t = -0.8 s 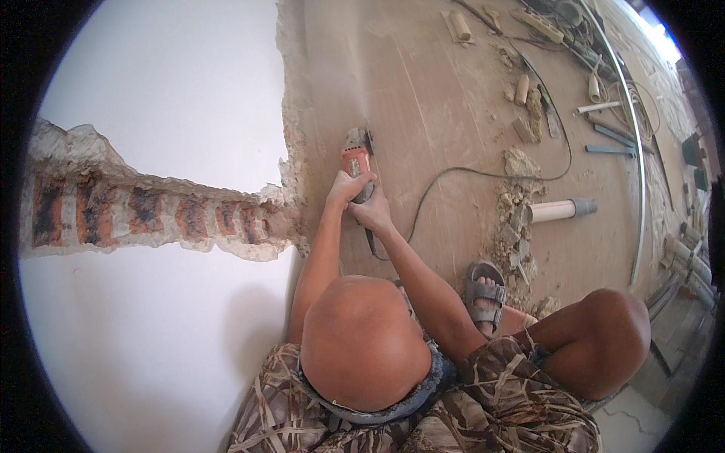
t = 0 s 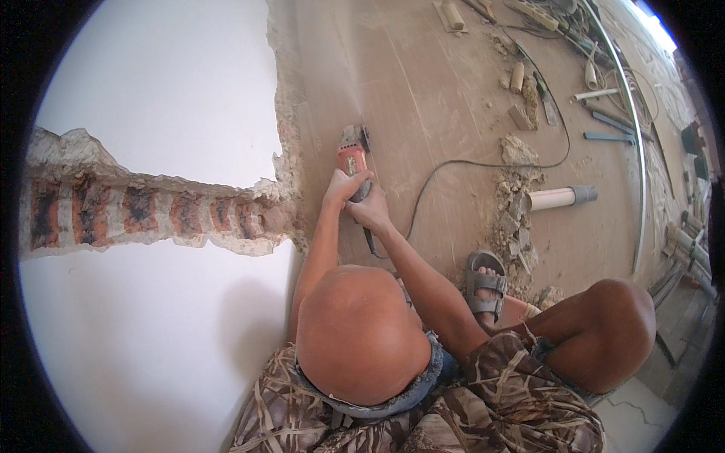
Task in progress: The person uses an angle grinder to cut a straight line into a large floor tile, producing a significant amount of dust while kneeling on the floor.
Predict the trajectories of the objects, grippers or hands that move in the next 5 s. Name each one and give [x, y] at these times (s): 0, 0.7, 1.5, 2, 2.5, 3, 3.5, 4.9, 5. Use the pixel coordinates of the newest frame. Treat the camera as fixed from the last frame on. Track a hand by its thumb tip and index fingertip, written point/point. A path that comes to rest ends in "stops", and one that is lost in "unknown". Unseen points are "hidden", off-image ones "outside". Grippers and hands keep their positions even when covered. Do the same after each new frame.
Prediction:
red corded angle grinder: [353, 160] [353, 164] [354, 168] [353, 171] [354, 174] [355, 179] [356, 182] [357, 192] [357, 193]
left hand: [374, 173]/[354, 173] [372, 178]/[357, 177] [371, 182]/[361, 184] [369, 185]/[362, 187] [370, 189]/[362, 188] [372, 193]/[365, 193] [373, 196]/[366, 198] [373, 206]/[368, 207] [373, 206]/[367, 207]
right hand: [343, 202]/[365, 185] [344, 206]/[368, 186] [346, 213]/[370, 193] [344, 216]/[370, 197] [346, 218]/[371, 200] [344, 223]/[372, 202] [347, 227]/[371, 209] [347, 236]/[374, 220] [348, 236]/[375, 220]

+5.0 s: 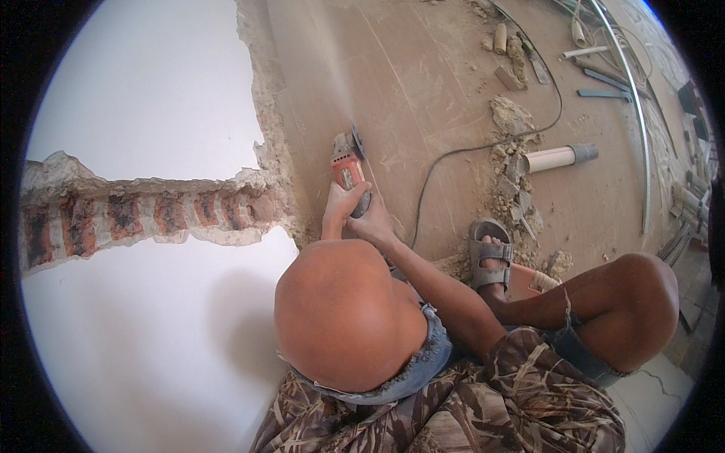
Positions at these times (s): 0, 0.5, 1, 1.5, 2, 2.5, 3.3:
red corded angle grinder: [348, 171] [350, 175] [351, 179] [352, 183] [343, 171] [338, 134] [418, 86]
left hand: [366, 183]/[360, 185] [367, 190]/[361, 189] [369, 193]/[361, 191] [369, 195]/[361, 190] [362, 185]/[348, 179] [356, 147]/[338, 140] [444, 105]/[432, 104]
right hand: [342, 217]/[369, 198] [344, 221]/[371, 200] [345, 227]/[372, 203] [345, 229]/[374, 205] [341, 221]/[366, 198] [340, 188]/[363, 160] [412, 138]/[435, 112]

